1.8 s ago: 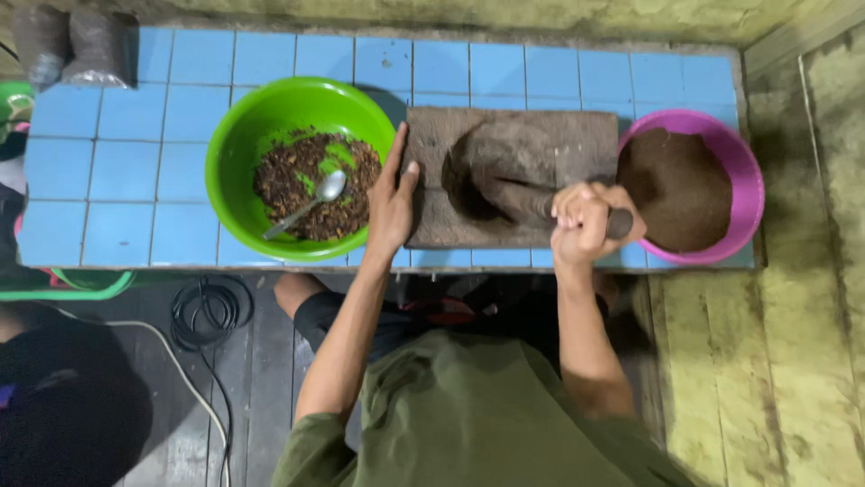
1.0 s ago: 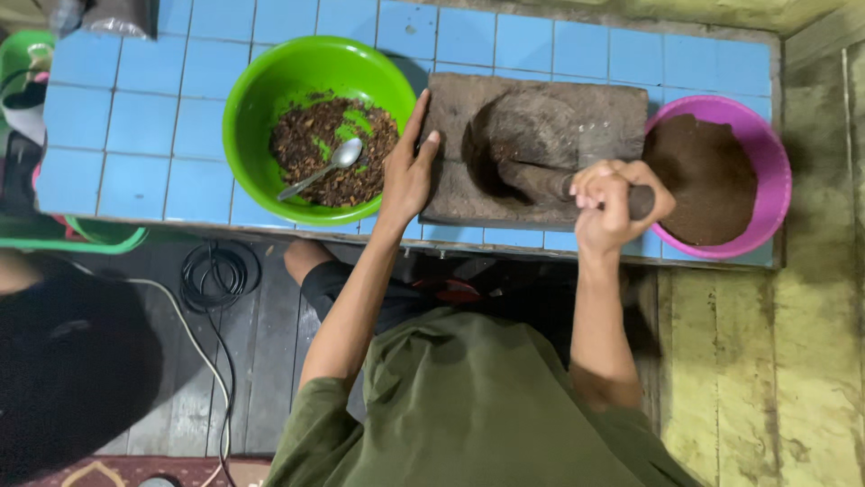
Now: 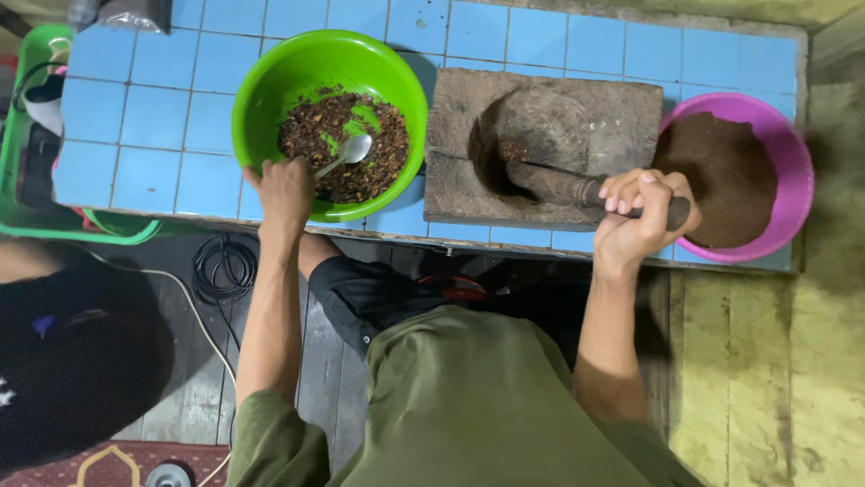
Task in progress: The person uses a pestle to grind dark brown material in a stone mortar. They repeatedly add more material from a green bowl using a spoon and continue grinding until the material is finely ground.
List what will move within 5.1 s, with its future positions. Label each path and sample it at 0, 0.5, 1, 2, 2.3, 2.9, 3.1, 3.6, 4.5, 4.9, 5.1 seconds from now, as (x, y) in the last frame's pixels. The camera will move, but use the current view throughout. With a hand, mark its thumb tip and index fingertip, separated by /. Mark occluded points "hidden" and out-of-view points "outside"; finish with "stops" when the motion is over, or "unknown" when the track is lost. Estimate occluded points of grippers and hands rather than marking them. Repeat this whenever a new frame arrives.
wooden pestle: (589, 192) (589, 192) (592, 193) (569, 189) (581, 199) (592, 187) (588, 189) (593, 195) (576, 181) (584, 208) (565, 199)
metal spoon: (335, 162) (348, 154) (336, 169) (346, 173) (349, 173) (348, 174) (351, 172) (342, 165) stops
left hand: (307, 178)/(304, 176) (318, 162)/(320, 166) (319, 169)/(305, 161) (330, 187)/(324, 183) (332, 190)/(329, 179) (329, 195)/(328, 189) (333, 195)/(328, 188) (459, 173)/(428, 120) (454, 172)/(428, 114) stops
right hand: (644, 175)/(643, 211) (644, 176)/(644, 211) (654, 177)/(648, 214) (600, 178)/(607, 210) (624, 188)/(630, 223) (638, 171)/(633, 196) (635, 181)/(631, 201) (644, 184)/(645, 215) (617, 168)/(620, 199) (625, 201)/(629, 229) (583, 201)/(593, 231)

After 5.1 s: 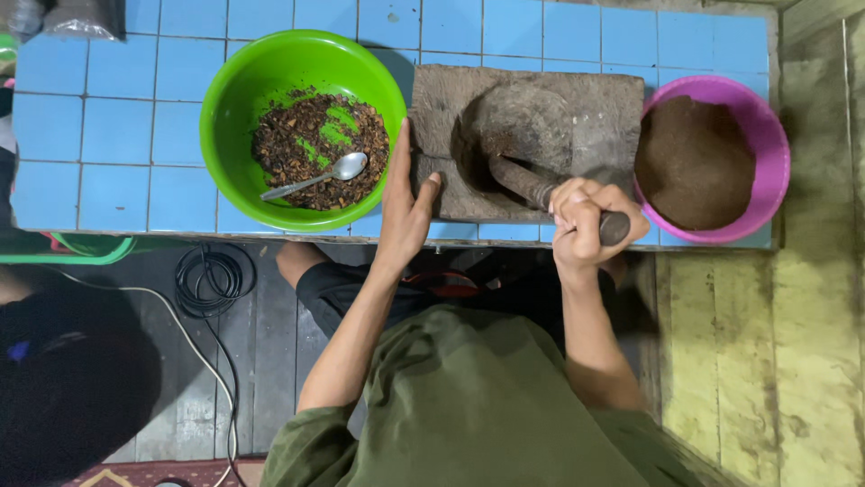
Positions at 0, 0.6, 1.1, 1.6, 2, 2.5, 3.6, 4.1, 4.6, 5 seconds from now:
wooden pestle: (549, 195) (543, 185) (556, 181) (575, 166) (575, 202) (556, 205) (613, 190) (590, 180) stops
left hand: (432, 171)/(405, 114) (434, 173)/(405, 116) (432, 173)/(405, 117) (432, 172)/(404, 117) (433, 174)/(404, 118) (434, 170)/(405, 115) (433, 177)/(407, 126) (398, 164)/(394, 131) (278, 182)/(291, 181) (293, 170)/(294, 171)
right hand: (567, 196)/(579, 226) (559, 176)/(561, 203) (586, 169)/(593, 198) (623, 150)/(619, 180) (616, 192)/(624, 225) (588, 204)/(597, 237) (662, 182)/(656, 216) (654, 169)/(653, 197) stops

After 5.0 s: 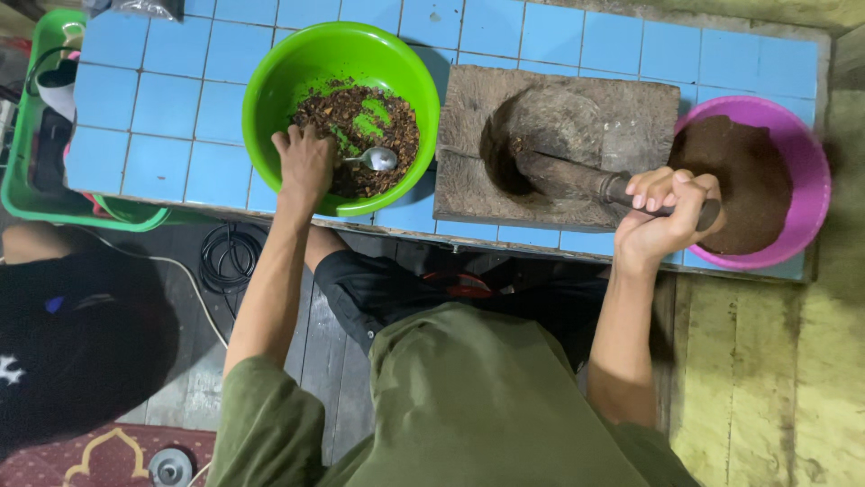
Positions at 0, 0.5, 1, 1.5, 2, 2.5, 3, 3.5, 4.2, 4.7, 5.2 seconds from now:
wooden pestle: (611, 188) (612, 188) (607, 189) (611, 195) (620, 201) (638, 197) stops
metal spoon: (351, 160) (328, 141) (426, 124) (512, 129) (513, 135) (513, 142) (514, 148) (513, 121) hidden hidden hidden
left hand: (325, 157)/(326, 158) (289, 154)/(296, 164) (388, 137)/(398, 131) (487, 129)/(492, 128) (495, 145)/(494, 148) (499, 157)/(501, 164) (490, 149)/(498, 144) (492, 111)/(492, 103) (496, 164)/(497, 177) (500, 147)/(492, 160) (500, 149)/(496, 153)
right hand: (678, 182)/(673, 210) (677, 184)/(674, 208) (676, 183)/(669, 215) (664, 187)/(657, 218) (685, 209)/(677, 233) (754, 217)/(731, 239) (761, 214)/(725, 237) (760, 218)/(733, 240) (758, 208)/(731, 234) (759, 210)/(738, 230) (758, 210)/(739, 230)

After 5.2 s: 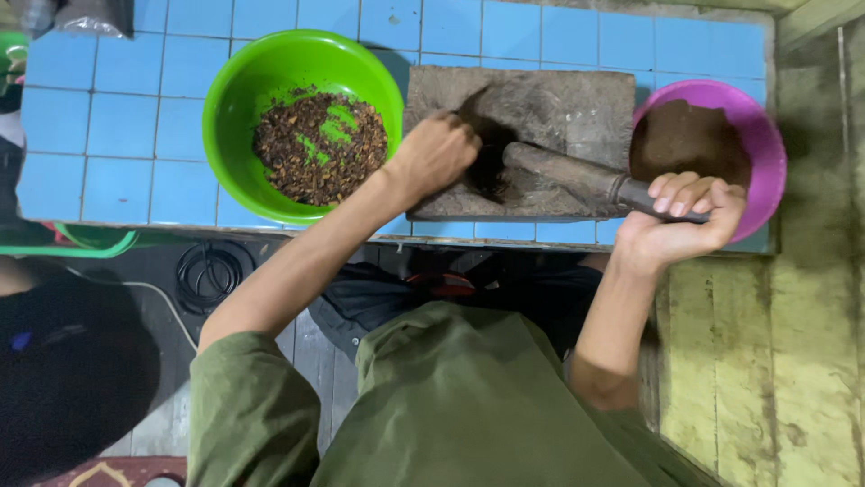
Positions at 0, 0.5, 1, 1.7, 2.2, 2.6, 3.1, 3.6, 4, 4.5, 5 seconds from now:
wooden pestle: (605, 184) (608, 184) (634, 189) stops
metal spoon: hidden hidden hidden (497, 143) hidden hidden hidden hidden hidden (482, 143) (475, 143)
left hand: (469, 148)/(465, 152) (474, 157)/(470, 162) (465, 154)/(459, 149) (483, 134)/(482, 137) (481, 156)/(474, 163) (482, 158)/(476, 165) (462, 149)/(450, 159) (459, 147)/(455, 158) (472, 161)/(464, 164) (461, 137)/(460, 150) (458, 136)/(455, 145)
right hand: (718, 192)/(701, 212) (720, 188)/(702, 209) (747, 208)/(715, 232) (751, 202)/(717, 231) (752, 204)/(716, 232) (753, 203)/(718, 231) (747, 203)/(714, 229) (741, 200)/(719, 227) (733, 199)/(717, 228) stops

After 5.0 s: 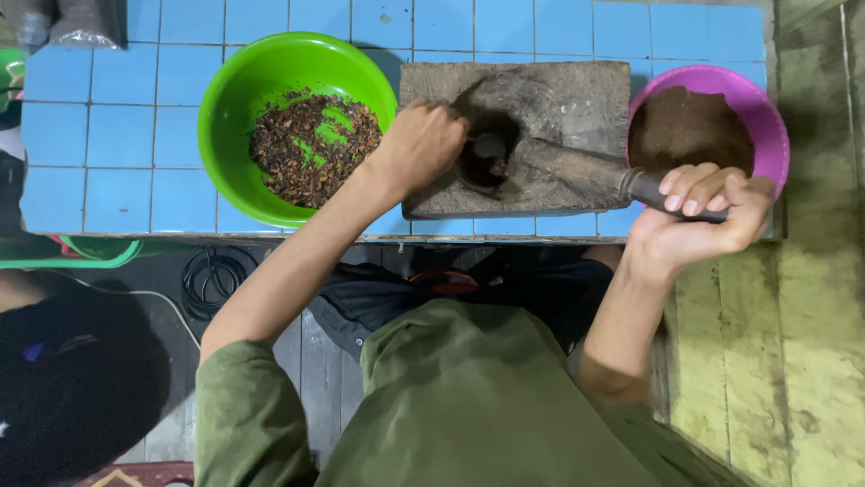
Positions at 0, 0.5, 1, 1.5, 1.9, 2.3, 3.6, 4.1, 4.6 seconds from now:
wooden pestle: (623, 181) (618, 185) (611, 184) (598, 178) (559, 184) (541, 202) (535, 190) (541, 182) (545, 172)
metal spoon: (469, 139) (447, 142) (324, 152) (318, 177) (313, 170) stops
left hand: (452, 132)/(449, 142) (429, 132)/(419, 141) (288, 169)/(293, 180) (311, 156)/(297, 129) (444, 169)/(386, 109) (431, 158)/(390, 107) (420, 158)/(396, 106) stops
right hand: (729, 184)/(716, 214) (734, 189)/(713, 219) (728, 187)/(692, 215) (660, 158)/(657, 195) (605, 178)/(606, 208) (568, 207)/(588, 230) (549, 165)/(547, 206) (571, 149)/(569, 181) (581, 136)/(576, 165)

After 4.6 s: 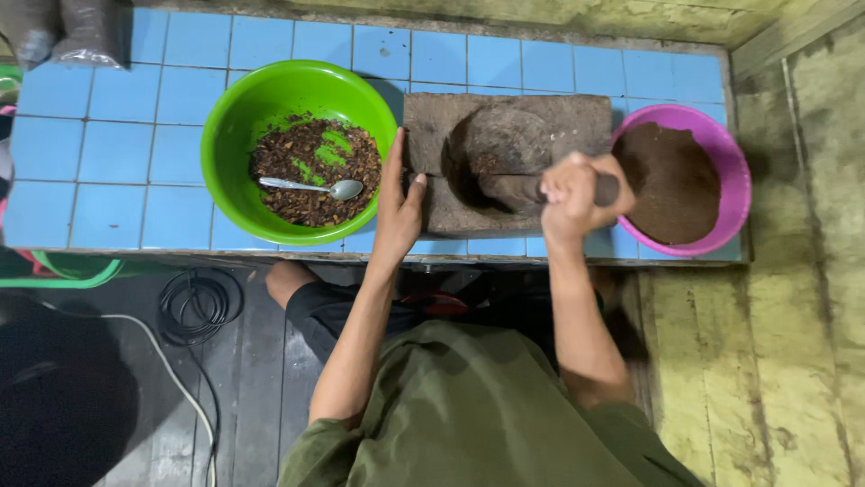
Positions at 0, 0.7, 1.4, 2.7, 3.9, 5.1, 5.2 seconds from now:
wooden pestle: (541, 189) (545, 198) (542, 204) (547, 213) (551, 207) (567, 204) (579, 197)
right hand: (574, 157)/(569, 183) (578, 181)/(582, 206) (566, 194)/(574, 224) (566, 210)/(576, 238) (571, 195)/(577, 224) (605, 184)/(607, 211) (624, 182)/(620, 210)

